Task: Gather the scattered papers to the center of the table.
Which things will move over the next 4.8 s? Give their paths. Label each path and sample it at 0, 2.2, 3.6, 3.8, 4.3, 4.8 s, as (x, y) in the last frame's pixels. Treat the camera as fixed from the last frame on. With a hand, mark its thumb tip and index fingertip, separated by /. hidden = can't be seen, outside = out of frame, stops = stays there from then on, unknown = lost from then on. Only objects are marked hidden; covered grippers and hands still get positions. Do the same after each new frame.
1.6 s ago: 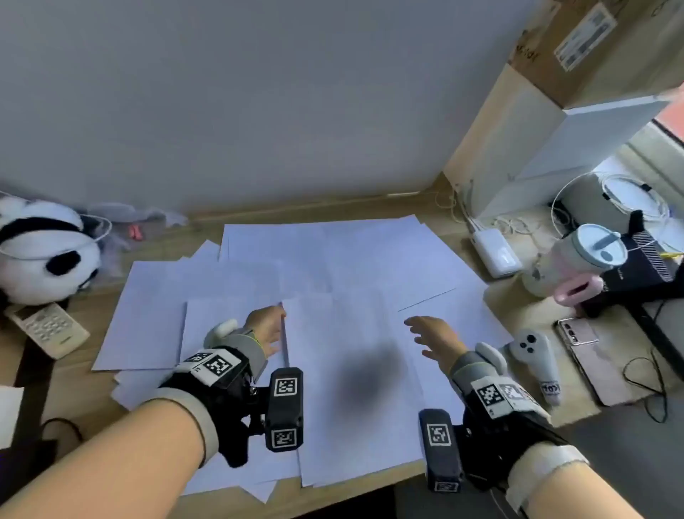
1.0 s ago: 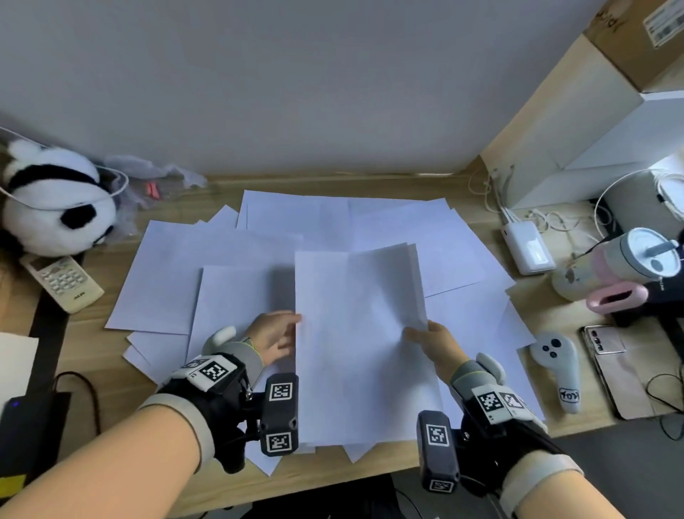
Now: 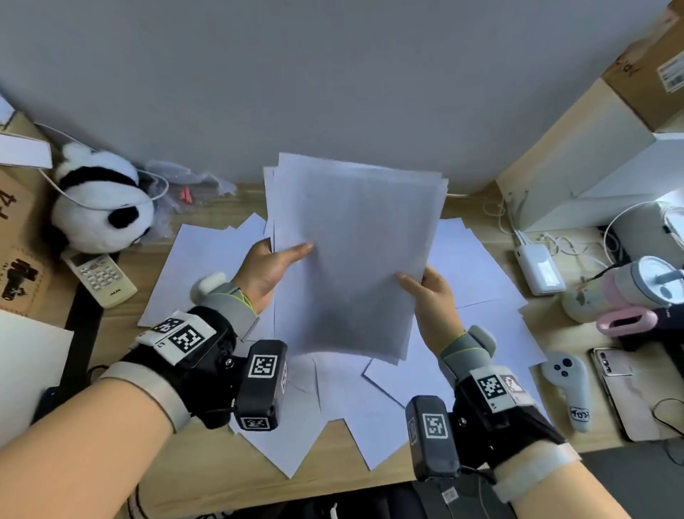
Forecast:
stack of white paper sheets: (353, 257) (329, 288) (356, 254) (339, 271) (330, 305) (354, 258)
white paper sheet: (208, 268) (227, 251) hidden hidden hidden hidden
left hand: (312, 247)/(315, 237) (247, 294)/(243, 293) (309, 275)/(309, 267) (288, 279)/(286, 271) (291, 318)/(291, 308) (315, 287)/(309, 271)
right hand: (398, 278)/(391, 264) (373, 273)/(367, 276) (386, 282)/(382, 277) (376, 282)/(371, 284) (371, 310)/(362, 302) (387, 288)/(383, 275)

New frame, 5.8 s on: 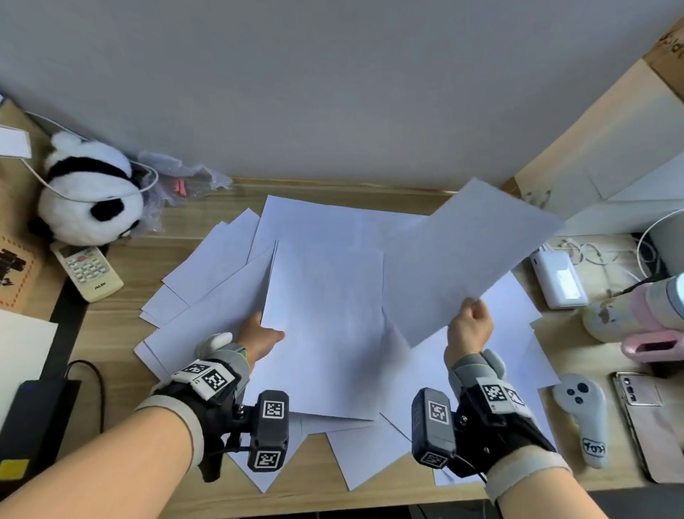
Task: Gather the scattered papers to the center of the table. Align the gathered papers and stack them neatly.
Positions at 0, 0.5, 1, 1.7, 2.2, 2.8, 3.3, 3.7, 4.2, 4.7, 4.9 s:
stack of white paper sheets: (324, 332) (317, 336) (324, 329) (324, 341) (305, 342) (350, 326) (377, 337) (367, 338) (380, 253) (392, 273) (382, 259)
white paper sheet: (465, 257) (411, 269) hidden hidden hidden hidden hidden hidden hidden hidden hidden
white paper sheet: (214, 321) (214, 321) (214, 321) (248, 316) hidden hidden hidden hidden hidden hidden hidden
left hand: (280, 335)/(274, 320) (267, 343)/(275, 326) (276, 339)/(279, 318) (237, 310)/(222, 295) (278, 321)/(256, 324) (313, 331)/(303, 327) (338, 339)/(335, 335) (329, 323)/(312, 318) (331, 291)/(324, 275) (335, 284)/(332, 275) (335, 279)/(331, 268)
right hand: (466, 302)/(458, 305) (452, 287)/(445, 279) (379, 333)/(383, 334) (365, 362)/(360, 363) (343, 363)/(337, 364) (481, 387)/(507, 388) (453, 380)/(449, 376) (411, 363)/(404, 363) (418, 301)/(420, 300) (414, 300)/(419, 287) (416, 293)/(417, 284)

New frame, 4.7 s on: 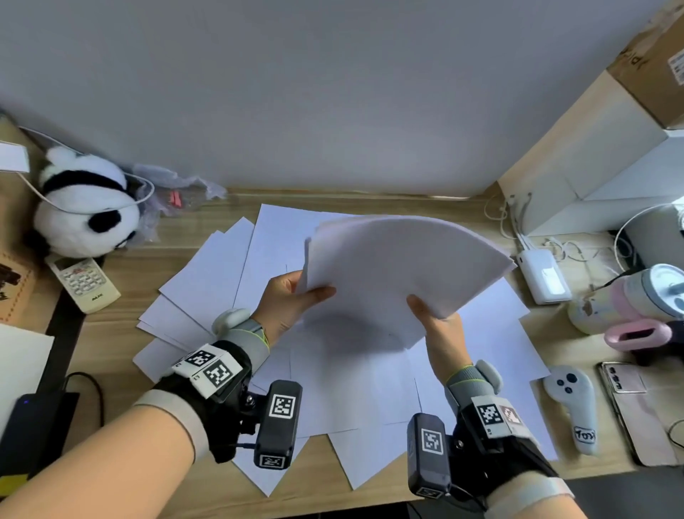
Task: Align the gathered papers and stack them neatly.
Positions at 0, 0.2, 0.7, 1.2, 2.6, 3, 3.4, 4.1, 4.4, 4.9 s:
stack of white paper sheets: (387, 273) (376, 260) (375, 266) (352, 345) (323, 334) (300, 276) (297, 279) (352, 223) (359, 265) (359, 302)
white paper sheet: hidden hidden hidden hidden (465, 343) (465, 343) (465, 343) (465, 343) (465, 343) (473, 369)
left hand: (333, 286)/(330, 277) (332, 281)/(328, 270) (327, 294)/(323, 291) (303, 319)/(304, 331) (288, 330)/(279, 322) (266, 276)/(262, 270) (265, 287)/(255, 278) (295, 280)/(295, 271) (308, 295)/(307, 282) (318, 325)/(315, 319)
right hand: (409, 298)/(413, 286) (410, 291)/(411, 283) (400, 299)/(394, 296) (388, 346)/(387, 345) (365, 347)/(363, 358) (358, 297)/(361, 301) (335, 303)/(333, 305) (392, 280)/(387, 271) (379, 302)/(379, 288) (477, 366)/(499, 368)

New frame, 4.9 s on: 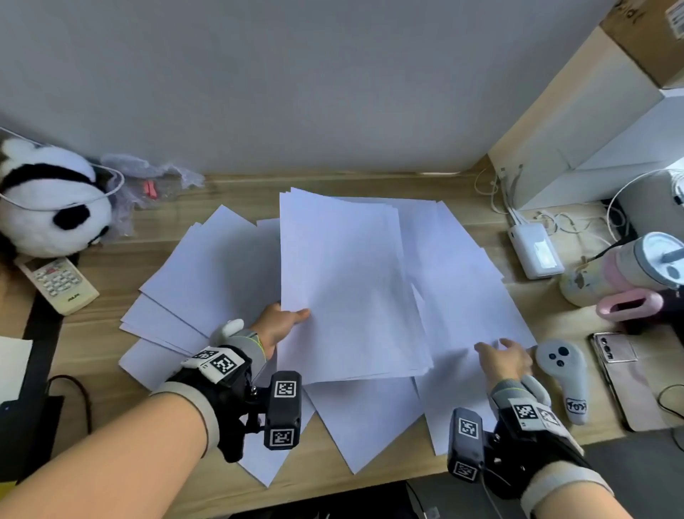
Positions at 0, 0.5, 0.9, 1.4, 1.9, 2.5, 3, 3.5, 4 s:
stack of white paper sheets: (347, 287) (338, 317) (329, 316) (332, 313) (323, 308) (336, 318) (337, 347) (346, 332) (342, 339)
white paper sheet: (465, 348) (456, 330) (436, 251) hidden hidden hidden hidden hidden hidden
white paper sheet: (411, 235) (411, 235) (411, 235) (411, 235) (383, 209) hidden hidden hidden hidden
white paper sheet: (363, 412) (363, 412) (363, 412) (363, 412) (363, 412) (423, 342) (423, 360) (423, 378) hidden
left hand: (306, 313)/(303, 307) (301, 333)/(292, 327) (291, 317)/(294, 318) (290, 327)/(289, 318) (275, 323)/(277, 311) (285, 319)/(290, 306) (286, 340)/(287, 330) (289, 328)/(298, 317) (305, 336)/(297, 312)
right hand: (469, 345)/(492, 345) (501, 334)/(504, 340) (459, 276)/(455, 274) (415, 298)/(409, 303) (430, 275)/(429, 269) (461, 340)/(456, 342) (434, 346)/(440, 350) (437, 327)/(436, 328) (387, 321)/(387, 325)

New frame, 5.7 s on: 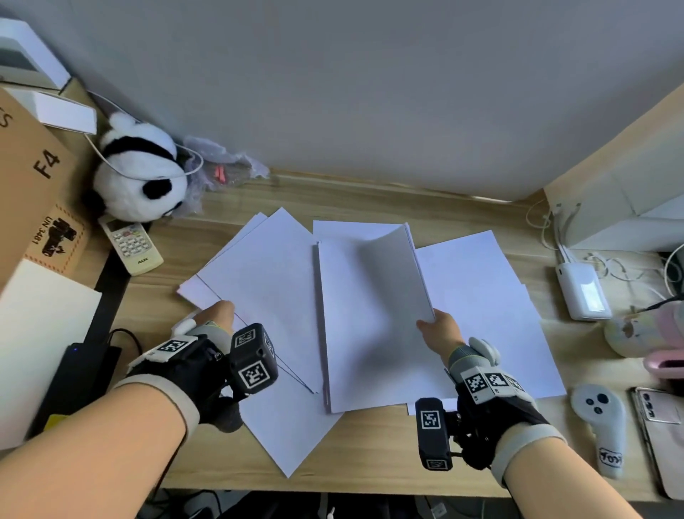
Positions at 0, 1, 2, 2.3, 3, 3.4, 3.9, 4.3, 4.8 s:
stack of white paper sheets: (376, 319) (335, 331) (381, 263) (396, 270) (313, 347) (317, 353) (379, 316) (395, 335) (395, 309)
white paper sheet: (289, 423) (289, 423) (289, 423) (289, 423) (249, 382) (245, 379) hidden hidden hidden
white paper sheet: (481, 305) (481, 305) (481, 305) (481, 305) (481, 305) (481, 305) (481, 305) (481, 305) (503, 288)
left hand: (233, 308)/(225, 317) (309, 317)/(292, 323) (337, 289)/(333, 278) (315, 265)/(321, 262) (240, 316)/(235, 304) (247, 319)/(251, 304) (308, 299)/(296, 299) (345, 340)/(340, 331) (344, 301)/(342, 294)
right hand: (420, 323)/(418, 320) (378, 338)/(381, 334) (404, 290)/(404, 280) (434, 284)/(430, 280) (354, 329)/(355, 330) (352, 340)/(351, 338) (419, 321)/(418, 316) (438, 333)/(435, 327) (476, 328)/(483, 333)

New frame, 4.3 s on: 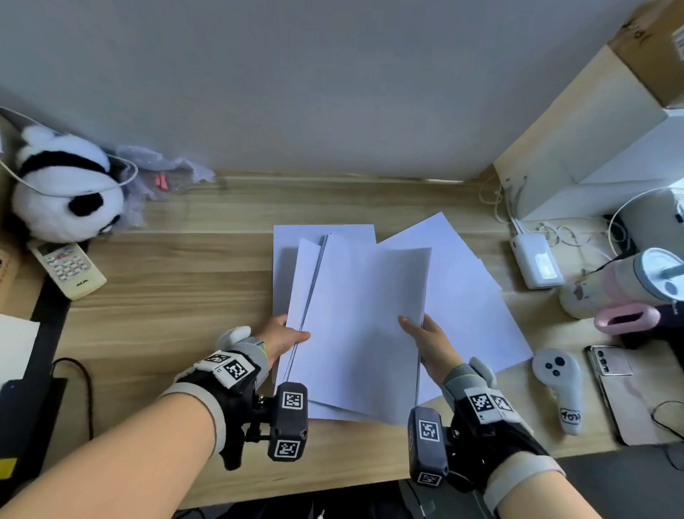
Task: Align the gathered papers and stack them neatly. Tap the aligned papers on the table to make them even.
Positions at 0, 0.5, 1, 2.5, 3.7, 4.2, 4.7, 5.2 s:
stack of white paper sheets: (358, 326) (358, 300) (373, 299) (330, 299) (329, 309) (335, 288) (359, 213) (348, 246)
white paper sheet: (454, 289) (450, 271) (474, 301) hidden hidden hidden hidden hidden
left hand: (308, 337)/(304, 329) (304, 299)/(303, 291) (317, 295)/(317, 284) (276, 312)/(278, 308) (268, 298)/(245, 292) (289, 321)/(286, 309) (302, 265)/(293, 251) (301, 268)/(294, 273)
right hand: (400, 319)/(397, 314) (439, 310)/(445, 314) (467, 345)/(466, 345) (393, 278)/(380, 294) (368, 323)/(368, 319) (376, 301)/(376, 297) (400, 252)/(399, 246) (390, 257)/(387, 252)

